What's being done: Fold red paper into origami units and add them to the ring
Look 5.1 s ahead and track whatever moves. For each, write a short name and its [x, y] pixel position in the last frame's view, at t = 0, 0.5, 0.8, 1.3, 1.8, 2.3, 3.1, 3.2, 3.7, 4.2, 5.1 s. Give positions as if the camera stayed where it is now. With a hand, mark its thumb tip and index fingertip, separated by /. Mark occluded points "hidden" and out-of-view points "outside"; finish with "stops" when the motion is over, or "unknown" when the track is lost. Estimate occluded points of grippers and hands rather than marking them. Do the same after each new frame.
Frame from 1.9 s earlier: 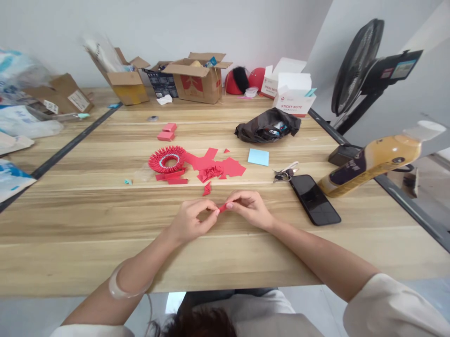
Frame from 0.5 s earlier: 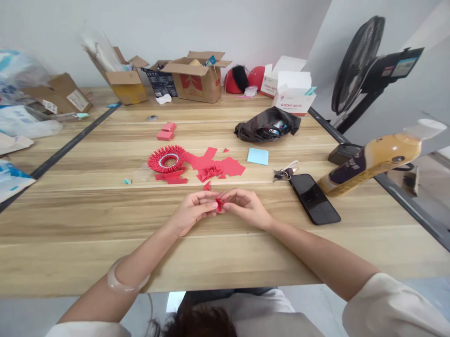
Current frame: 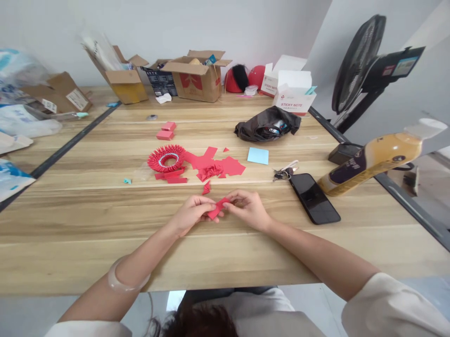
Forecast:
right hand: [224, 205]/[224, 203] [227, 211]/[219, 212] [228, 214]/[217, 213] [228, 215]/[217, 215] [223, 207]/[218, 210] [222, 206]/[222, 210] [227, 203]/[219, 199] [228, 207]/[218, 203] [225, 212]/[218, 210] [224, 205]/[227, 205] [221, 208]/[226, 206]

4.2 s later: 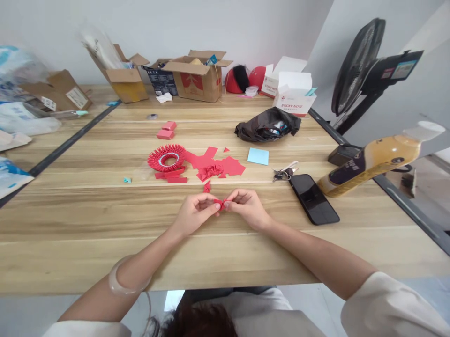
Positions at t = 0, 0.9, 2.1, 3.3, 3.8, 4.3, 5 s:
left hand: [222, 206]/[222, 209] [223, 207]/[223, 208] [219, 201]/[220, 203] [221, 203]/[222, 205] [220, 205]/[224, 201] [222, 204]/[219, 200] [219, 203]/[219, 200]

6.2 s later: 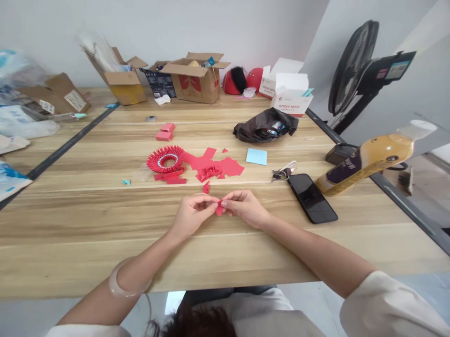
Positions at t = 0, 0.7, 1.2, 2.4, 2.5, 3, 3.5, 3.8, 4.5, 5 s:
red paper folded into a triangular unit: [219, 208] [220, 210] [221, 208] [219, 199] [219, 198] [218, 197] [218, 196] [218, 197] [220, 199] [218, 195]

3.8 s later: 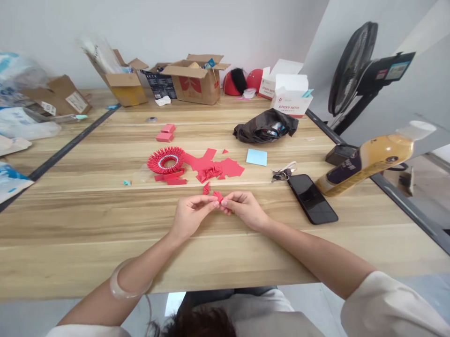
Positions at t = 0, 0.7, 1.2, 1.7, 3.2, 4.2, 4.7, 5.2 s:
red paper folded into a triangular unit: [219, 198] [220, 200] [218, 196] [218, 197] [219, 204] [220, 209] [220, 214] [220, 213]
left hand: [219, 204]/[219, 201] [220, 208]/[221, 203] [218, 203]/[217, 200] [219, 205]/[218, 202] [222, 207]/[222, 208] [219, 209]/[218, 205] [218, 217]/[217, 215] [217, 213]/[219, 215]
right hand: [223, 203]/[221, 206] [223, 205]/[226, 208] [224, 201]/[222, 205] [223, 203]/[224, 205] [223, 204]/[225, 203] [225, 209]/[223, 208] [228, 215]/[227, 214] [225, 216]/[224, 213]

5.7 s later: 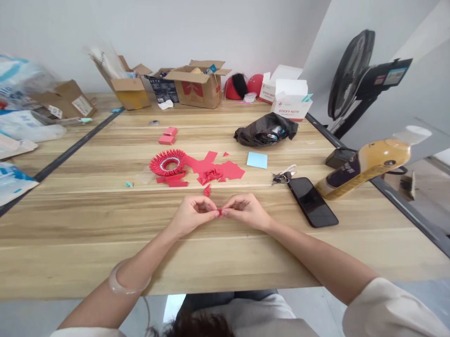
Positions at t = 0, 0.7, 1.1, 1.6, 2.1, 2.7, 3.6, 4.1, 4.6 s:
red paper folded into a triangular unit: [220, 213] [218, 207] [219, 206] [216, 201] [216, 203] [216, 205] [218, 206] stops
left hand: [221, 214]/[216, 214] [218, 207]/[212, 208] [219, 208]/[212, 209] [219, 206]/[216, 204] [216, 203]/[213, 201] [217, 203]/[214, 201] [221, 209]/[219, 206] [215, 207]/[216, 208] [220, 207]/[217, 208]
right hand: [223, 214]/[223, 214] [221, 211]/[219, 207] [222, 206]/[220, 209] [221, 203]/[220, 206] [220, 203]/[221, 204] [219, 206]/[219, 208] [220, 208]/[217, 209] [220, 209]/[214, 208] [220, 211]/[220, 207]

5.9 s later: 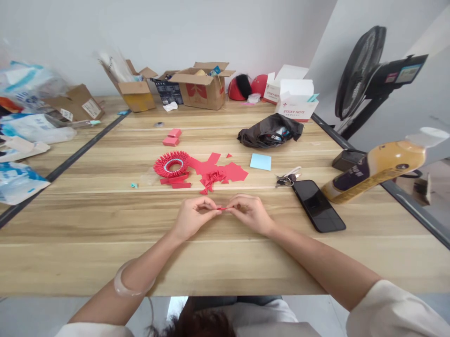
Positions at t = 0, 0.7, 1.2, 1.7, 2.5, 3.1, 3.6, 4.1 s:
red paper folded into a triangular unit: [221, 208] [221, 211] [222, 177] [223, 149] stops
red paper strip: [181, 185] [181, 185] [183, 187] [184, 189] [221, 208] [221, 211] [222, 213] [223, 209]
left hand: [222, 213]/[215, 212] [220, 211]/[217, 217] [196, 188]/[195, 181] [185, 191]/[189, 187] [218, 208]/[219, 211] [217, 206]/[218, 210] [217, 210]/[218, 214] [219, 212]/[224, 210]
right hand: [228, 209]/[225, 212] [226, 211]/[220, 213] [232, 192]/[231, 175] [229, 207]/[223, 211] [228, 205]/[229, 207] [225, 212]/[222, 214] [224, 217]/[220, 213] [227, 210]/[226, 212]

